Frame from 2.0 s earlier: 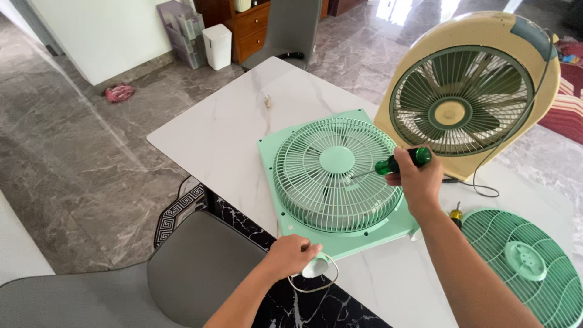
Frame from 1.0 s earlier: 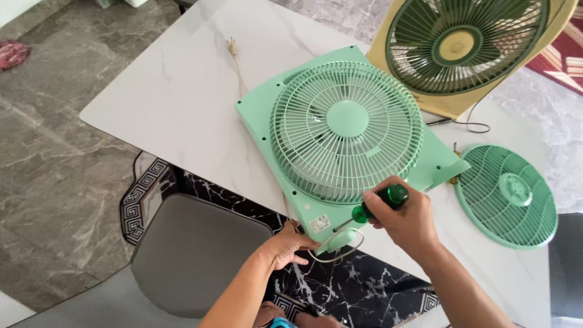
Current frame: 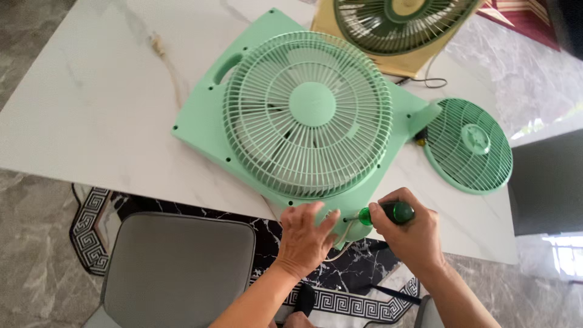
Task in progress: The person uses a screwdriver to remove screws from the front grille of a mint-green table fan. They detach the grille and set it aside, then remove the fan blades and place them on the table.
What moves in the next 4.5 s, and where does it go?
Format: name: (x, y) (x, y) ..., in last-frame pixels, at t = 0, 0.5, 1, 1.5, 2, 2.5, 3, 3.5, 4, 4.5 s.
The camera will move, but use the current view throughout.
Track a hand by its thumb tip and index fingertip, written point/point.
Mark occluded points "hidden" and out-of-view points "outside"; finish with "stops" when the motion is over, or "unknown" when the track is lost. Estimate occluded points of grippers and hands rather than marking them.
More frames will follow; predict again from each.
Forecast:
green-handled screwdriver: (381, 214) (376, 213) (373, 212) (368, 207) (363, 220) (358, 209) (356, 211) (364, 206) (364, 209) (354, 215)
left hand: (338, 238)/(336, 213) (334, 234)/(340, 221) (335, 232)/(340, 217) (342, 224)/(346, 211) (337, 215)/(352, 201) (340, 213)/(351, 210) (342, 219)/(348, 213) (343, 215)/(349, 213) (342, 216)/(347, 210) (340, 214)/(345, 205)
right hand: (373, 207)/(380, 209) (364, 211)/(373, 206) (358, 216)/(366, 209) (355, 210)/(382, 198) (364, 203)/(380, 190) (373, 211)/(381, 197) (353, 212)/(372, 193) (357, 209)/(378, 184) (356, 208)/(371, 174) (362, 211)/(377, 185)

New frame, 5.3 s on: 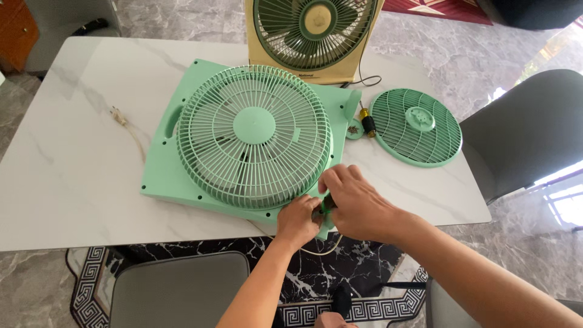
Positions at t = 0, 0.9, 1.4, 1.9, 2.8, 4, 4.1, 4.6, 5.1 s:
green-handled screwdriver: (328, 204) (329, 203) (332, 204) (333, 198) (336, 190) (341, 197) (341, 200) (338, 198) (332, 203)
right hand: (332, 210)/(319, 187) (332, 205)/(326, 182) (332, 209)/(325, 187) (333, 210)/(334, 186) (326, 189)/(336, 179) (333, 200)/(341, 186) (333, 205)/(341, 188) stops

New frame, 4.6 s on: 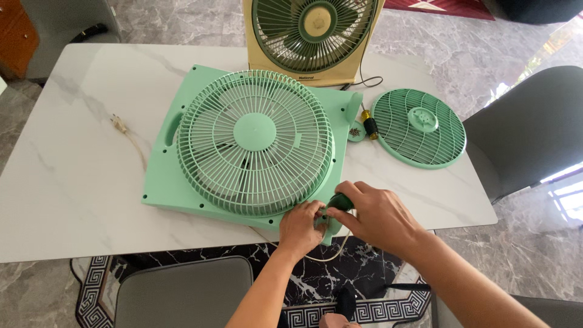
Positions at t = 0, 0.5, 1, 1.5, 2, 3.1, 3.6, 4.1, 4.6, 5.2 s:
green-handled screwdriver: (338, 203) (332, 208) (335, 201) (331, 211) (332, 209) (338, 201) (341, 195) (343, 189) (346, 200) (343, 205)
right hand: (331, 214)/(338, 195) (334, 215)/(342, 195) (333, 208)/(342, 181) (334, 207)/(353, 199) (340, 204)/(349, 189) (332, 210)/(332, 188) (330, 199)/(343, 189) (332, 190)/(345, 179) (337, 204)/(346, 191) (332, 212)/(341, 198)

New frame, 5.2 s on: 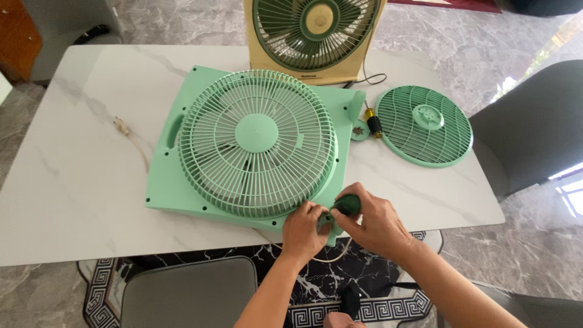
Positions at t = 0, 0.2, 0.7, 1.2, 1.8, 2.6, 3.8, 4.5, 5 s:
green-handled screwdriver: (344, 207) (343, 208) (343, 209) (347, 203) (318, 201) (281, 216) (271, 207) (383, 145) (377, 172)
mint-green table fan: (254, 149) (254, 149) (254, 149) (254, 149) (254, 149) (254, 149) (254, 149) (283, 153) (293, 151)
left hand: (327, 226)/(324, 214) (328, 226)/(325, 214) (321, 224)/(318, 218) (302, 236)/(281, 219) (297, 233)/(267, 220) (296, 233)/(266, 219) (298, 231)/(267, 218) (302, 230)/(269, 223) (305, 223)/(266, 236)
right hand: (333, 214)/(342, 200) (333, 215)/(339, 200) (332, 217)/(340, 202) (340, 208)/(348, 197) (314, 204)/(322, 188) (276, 225)/(281, 206) (260, 216)/(272, 196) (367, 133)/(383, 119) (358, 163)/(368, 153)

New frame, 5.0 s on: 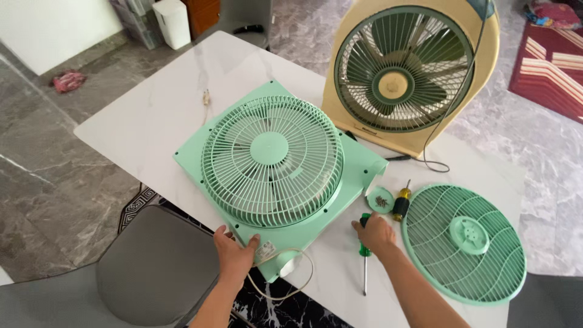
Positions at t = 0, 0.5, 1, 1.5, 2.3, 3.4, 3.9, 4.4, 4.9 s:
mint-green table fan: (272, 169) (270, 169) (276, 166) (276, 164) (280, 158) (283, 160) (280, 164) (267, 168) (244, 171)
left hand: (257, 237)/(224, 226) (254, 231)/(230, 233) (252, 224)/(239, 225) (243, 218)/(229, 218) (240, 211)/(225, 207) (239, 209)/(224, 206) (235, 211)/(222, 207) (226, 216)/(218, 204) (213, 217)/(207, 195)
right hand: (353, 223)/(372, 221) (391, 155)/(394, 157) (347, 138)/(356, 146) (348, 151)/(359, 153) (356, 150)/(365, 148) (357, 152)/(365, 152) (354, 159)/(359, 161) (350, 148)/(353, 146) (233, 264)/(235, 235)

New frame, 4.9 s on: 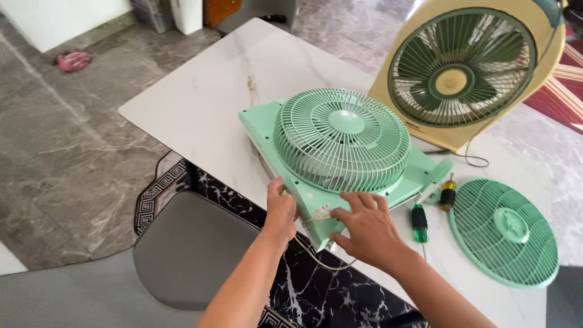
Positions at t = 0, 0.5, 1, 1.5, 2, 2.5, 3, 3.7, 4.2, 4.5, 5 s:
green-handled screwdriver: (420, 229) (420, 229) (420, 229) (420, 229) (420, 229) (420, 229) (397, 231) (432, 165) (357, 179) (351, 188) (346, 200)
mint-green table fan: (340, 151) (335, 153) (337, 150) (333, 150) (337, 151) (340, 154) (338, 156) (326, 142) stops
left hand: (297, 196)/(282, 176) (295, 198)/(283, 180) (297, 197)/(283, 181) (302, 203)/(282, 184) (303, 205)/(283, 183) (307, 208)/(290, 193) (311, 217)/(289, 202) (325, 218)/(282, 192) (328, 218)/(287, 190) stops
right hand: (332, 239)/(330, 212) (337, 220)/(330, 213) (372, 233)/(370, 233) (368, 211)/(362, 221) (384, 226)/(383, 230) (411, 226)/(421, 220) (397, 227)/(416, 227) (433, 175)/(462, 166) (358, 190)/(382, 173) (352, 200)/(376, 183) (347, 217)/(370, 193)

